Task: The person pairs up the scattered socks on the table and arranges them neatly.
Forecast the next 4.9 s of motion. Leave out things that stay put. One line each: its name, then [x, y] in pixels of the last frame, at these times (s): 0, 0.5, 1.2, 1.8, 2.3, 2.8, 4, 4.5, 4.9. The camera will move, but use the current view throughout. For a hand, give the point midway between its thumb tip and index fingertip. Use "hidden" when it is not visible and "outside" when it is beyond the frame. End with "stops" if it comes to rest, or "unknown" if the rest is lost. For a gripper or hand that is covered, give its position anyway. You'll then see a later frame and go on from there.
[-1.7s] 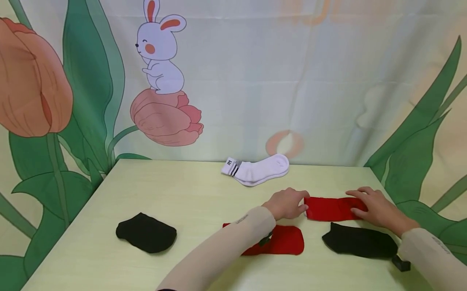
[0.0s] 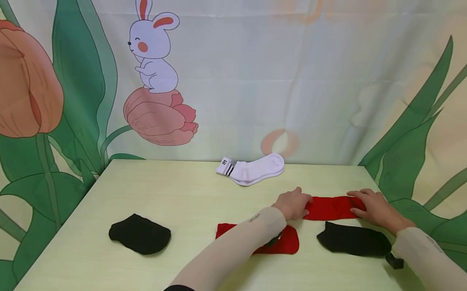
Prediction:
right hand: [331, 197] [332, 198] [333, 199] [333, 199] [334, 199] [334, 199] [340, 195] stops

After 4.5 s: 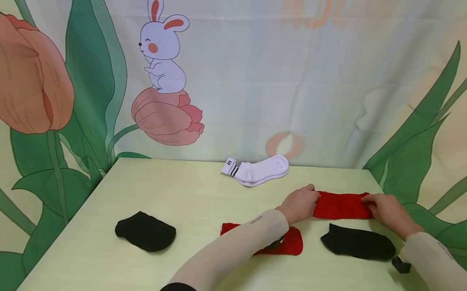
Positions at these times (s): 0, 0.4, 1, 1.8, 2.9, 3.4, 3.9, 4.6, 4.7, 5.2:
red sock: [342, 205] [343, 203] [340, 202] [333, 202] [320, 205] [312, 206] [303, 208] [293, 213] [291, 214] [281, 218]
left hand: [301, 198] [302, 195] [299, 193] [291, 194] [279, 196] [269, 198] [261, 200] [250, 204] [248, 205] [238, 209]
right hand: [345, 198] [346, 196] [345, 195] [341, 193] [332, 197] [324, 198] [317, 200] [308, 203] [306, 203] [298, 207]

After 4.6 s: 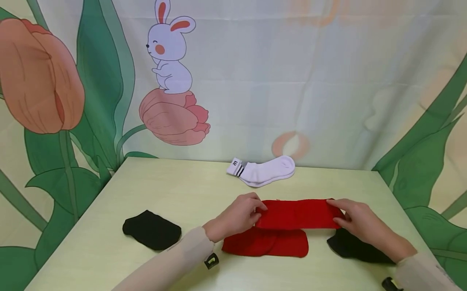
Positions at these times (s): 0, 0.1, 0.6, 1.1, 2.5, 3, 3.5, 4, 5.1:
red sock: [299, 214] [297, 215] [287, 219] [278, 224] [267, 232] [266, 234] stops
left hand: [256, 205] [253, 205] [244, 209] [236, 213] [226, 222] stops
right hand: [314, 204] [312, 205] [304, 209] [297, 212] [287, 219] [287, 222] [286, 228] stops

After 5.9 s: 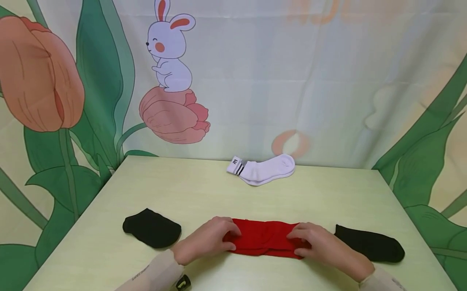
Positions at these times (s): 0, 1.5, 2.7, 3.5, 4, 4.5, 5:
red sock: [266, 236] [262, 224] [261, 210] [259, 201] [259, 196] [259, 195] [259, 191]
red sock: [269, 253] [265, 239] [264, 223] [263, 213] [262, 209] [262, 207] [262, 203]
left hand: [233, 231] [229, 220] [228, 213] [229, 206] [229, 202] [229, 199] [230, 197]
right hand: [279, 235] [277, 228] [273, 216] [271, 208] [270, 205] [269, 202] [269, 199]

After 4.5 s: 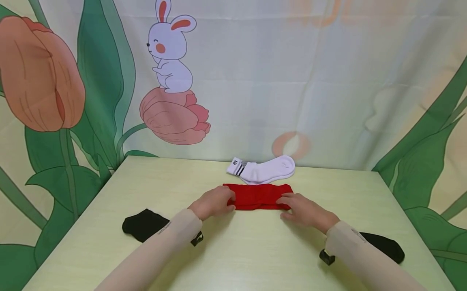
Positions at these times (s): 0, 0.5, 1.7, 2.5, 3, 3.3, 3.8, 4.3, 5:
left hand: [229, 200] [230, 198] [230, 197] [221, 193] [205, 192] [193, 194] [174, 194] [163, 196] [158, 204]
right hand: [269, 203] [269, 200] [269, 199] [267, 199] [263, 201] [259, 202] [249, 202] [239, 201] [219, 203]

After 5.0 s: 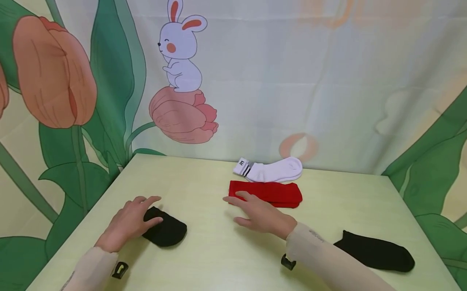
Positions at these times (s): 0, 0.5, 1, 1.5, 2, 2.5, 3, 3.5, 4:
right hand: [225, 203] [212, 205] [203, 208] [191, 214] [178, 224] [178, 229] [179, 229] [181, 225] [184, 222]

